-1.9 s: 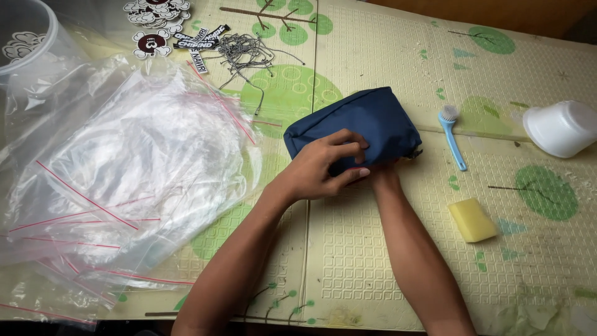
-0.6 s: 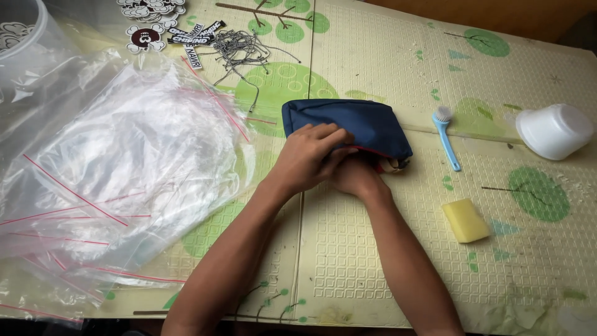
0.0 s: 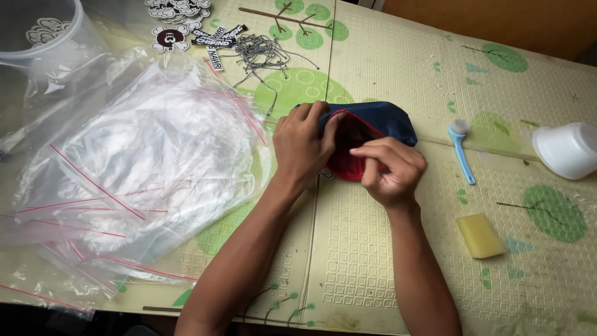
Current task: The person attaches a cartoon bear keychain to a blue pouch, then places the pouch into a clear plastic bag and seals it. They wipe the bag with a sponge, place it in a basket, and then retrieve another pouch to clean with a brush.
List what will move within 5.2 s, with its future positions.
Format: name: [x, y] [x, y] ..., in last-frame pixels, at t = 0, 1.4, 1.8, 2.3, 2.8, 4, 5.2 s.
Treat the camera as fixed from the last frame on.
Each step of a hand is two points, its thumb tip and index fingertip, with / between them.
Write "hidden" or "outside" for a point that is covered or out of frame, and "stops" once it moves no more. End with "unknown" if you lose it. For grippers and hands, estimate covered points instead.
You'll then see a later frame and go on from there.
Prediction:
navy pouch with red zippers and cartoon tag: [359, 135] [348, 128] [355, 127] [360, 111] [366, 157] [354, 150] [359, 160]
clear zip bag with red seal: hidden hidden hidden hidden hidden [158, 158] [289, 147]
left hand: [337, 117]/[328, 113] [318, 144]/[333, 127] [328, 184]/[338, 135] [323, 113]/[321, 86] [343, 129]/[319, 112] [162, 179]/[126, 161] [148, 183]/[112, 174]
right hand: [374, 148]/[351, 155] [392, 165]/[396, 131] [414, 134]/[411, 125] [396, 134]/[423, 99] [420, 115]/[419, 103] [369, 124]/[383, 127] [347, 146]/[348, 130]

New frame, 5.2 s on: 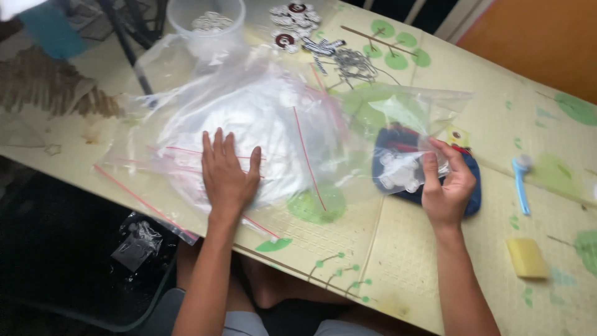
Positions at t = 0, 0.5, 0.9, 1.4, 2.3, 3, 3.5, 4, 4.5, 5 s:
navy pouch with red zippers and cartoon tag: [424, 170] [424, 170] [425, 172] [402, 132] [398, 127] stops
clear zip bag with red seal: [378, 145] [443, 212] [446, 219] [419, 224] [440, 230] [433, 234] [433, 237] [441, 253] [479, 213] [488, 211]
light blue brush: [521, 185] [521, 185] [521, 185] [521, 185] [523, 180] [440, 220] [480, 219] [406, 170] outside outside
left hand: [261, 149]/[232, 138] [264, 158]/[264, 123] [385, 135]/[367, 140] [358, 98]/[355, 101] [382, 237]/[391, 208] [371, 200]/[365, 174] [369, 209]/[359, 179] [375, 212]/[385, 189] [380, 246]/[380, 184] [463, 330]/[435, 231]
right hand: [430, 152]/[435, 140] [500, 230]/[503, 221] [511, 234]/[509, 228] [475, 231]/[473, 222] [523, 197]/[539, 196] [452, 238]/[437, 245] [477, 225]/[478, 240] [390, 191]/[412, 195] [568, 177]/[596, 200] [581, 195]/outside

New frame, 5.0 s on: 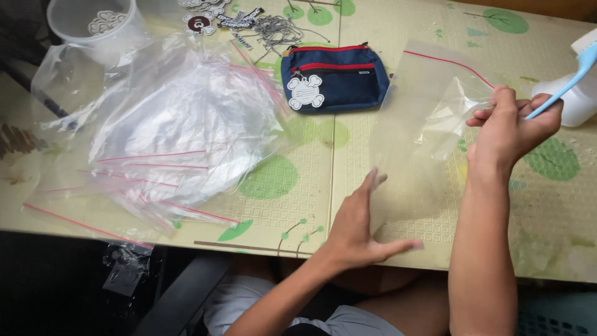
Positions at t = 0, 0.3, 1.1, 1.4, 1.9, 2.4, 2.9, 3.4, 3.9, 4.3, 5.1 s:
clear zip bag with red seal: [429, 135] [425, 139] [376, 140] [384, 150] [385, 157] [388, 152] [387, 152] [394, 159] [392, 157] [381, 159] [393, 161]
light blue brush: [567, 84] [591, 91] [462, 126] [474, 130] stops
yellow sponge: [461, 173] [461, 173] [461, 173] [461, 173] [456, 176] [368, 181] [439, 146] [341, 151] [353, 144] [433, 126] [347, 138]
left hand: [416, 248]/[374, 167] [349, 174]/[344, 161] [346, 176]/[333, 164] [343, 175]/[336, 163] [350, 182]/[336, 150] [357, 212]/[333, 146] [357, 212]/[333, 146] [353, 221]/[329, 145] stops
right hand: [504, 96]/[528, 111] [522, 101]/[550, 118] [468, 130]/[478, 134] [483, 135]/[497, 140] [442, 178]/[469, 155] [359, 193]/[354, 188] [444, 152]/[439, 144] [333, 167]/[336, 149] [356, 154]/[349, 147] [440, 132]/[433, 126] [346, 145]/[342, 144]

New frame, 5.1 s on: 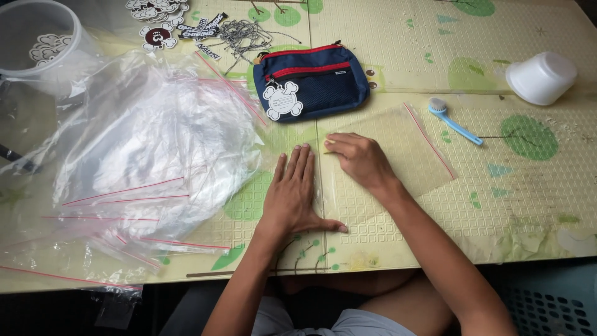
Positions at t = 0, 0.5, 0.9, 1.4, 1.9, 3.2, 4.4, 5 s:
clear zip bag with red seal: [381, 165] [375, 168] [378, 168] [383, 172] [380, 175] [372, 166] [362, 178] [357, 176]
yellow sponge: [331, 146] [411, 110] [355, 172] [438, 141] [464, 134] [442, 144] [426, 182] [357, 152]
left hand: [346, 233]/[312, 155] [348, 236]/[312, 155] [349, 238]/[314, 156] [349, 240]/[319, 154] [337, 251]/[350, 211] [343, 169]/[341, 158] [324, 207]/[312, 156] [329, 213]/[304, 157]
right hand: [331, 151]/[327, 150] [417, 110]/[409, 107] [366, 184]/[353, 181] [447, 143]/[438, 143] [468, 138]/[474, 128] [449, 150]/[451, 143] [436, 189]/[424, 180] [363, 152]/[353, 145]

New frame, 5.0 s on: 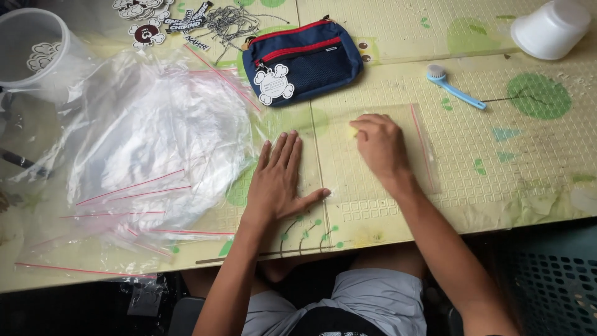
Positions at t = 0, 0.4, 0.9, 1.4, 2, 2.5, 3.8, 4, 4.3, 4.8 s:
clear zip bag with red seal: [354, 154] [351, 154] [355, 154] [359, 155] [358, 159] [356, 152] [209, 143] [205, 145] [201, 157] [177, 157]
yellow sponge: [355, 131] [393, 100] [342, 126] [426, 103] [445, 139] [450, 133] stops
left hand: [328, 193]/[300, 140] [331, 197]/[298, 140] [331, 197]/[301, 141] [333, 196]/[297, 139] [332, 196]/[294, 139] [322, 189]/[304, 159] [248, 198]/[227, 184] [245, 203]/[227, 187] [205, 196]/[197, 187] [205, 197]/[203, 186]
right hand: [362, 129]/[350, 124] [399, 108]/[391, 93] [351, 127]/[338, 125] [436, 104]/[426, 97] [457, 144]/[444, 136] [415, 156]/[417, 148] [244, 180]/[250, 179] [243, 184]/[255, 186] [242, 190]/[257, 192] [236, 198]/[229, 188]

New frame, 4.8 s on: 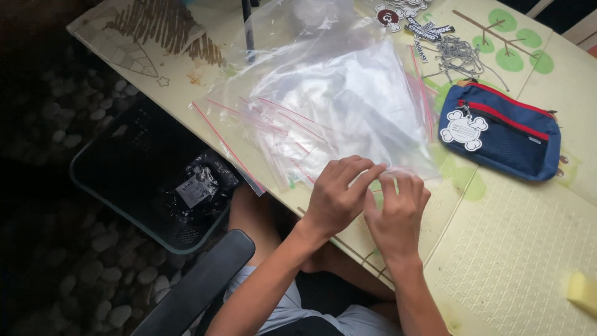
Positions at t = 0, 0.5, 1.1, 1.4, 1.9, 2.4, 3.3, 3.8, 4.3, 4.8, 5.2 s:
navy pouch with red zippers and cartoon tag: [501, 130] [501, 130] [504, 132] [502, 136] [519, 177] [531, 236] [517, 241] [507, 244] [503, 253] [488, 260] [466, 262]
clear zip bag with red seal: [373, 126] [369, 130] [405, 146] [407, 142] [406, 143] [419, 144] [415, 146] [415, 144] [416, 142] [442, 140] [443, 149]
left hand: [371, 172]/[385, 165] [353, 169]/[369, 157] [388, 183]/[389, 176] [389, 179]/[389, 172] [391, 181]/[388, 165] [421, 186]/[411, 180] [424, 194]/[421, 177] [417, 186]/[418, 179] [416, 178]/[418, 168] [436, 189]/[442, 171] [439, 192]/[445, 180]
right hand: [372, 189]/[380, 179] [372, 221]/[362, 202] [460, 127]/[497, 86] [467, 127]/[497, 94] [500, 154]/[517, 144] [530, 215]/[537, 185] [561, 229]/outside [513, 233]/[535, 210] [511, 244]/[543, 214] [496, 248]/[500, 215] [468, 247]/[473, 218]

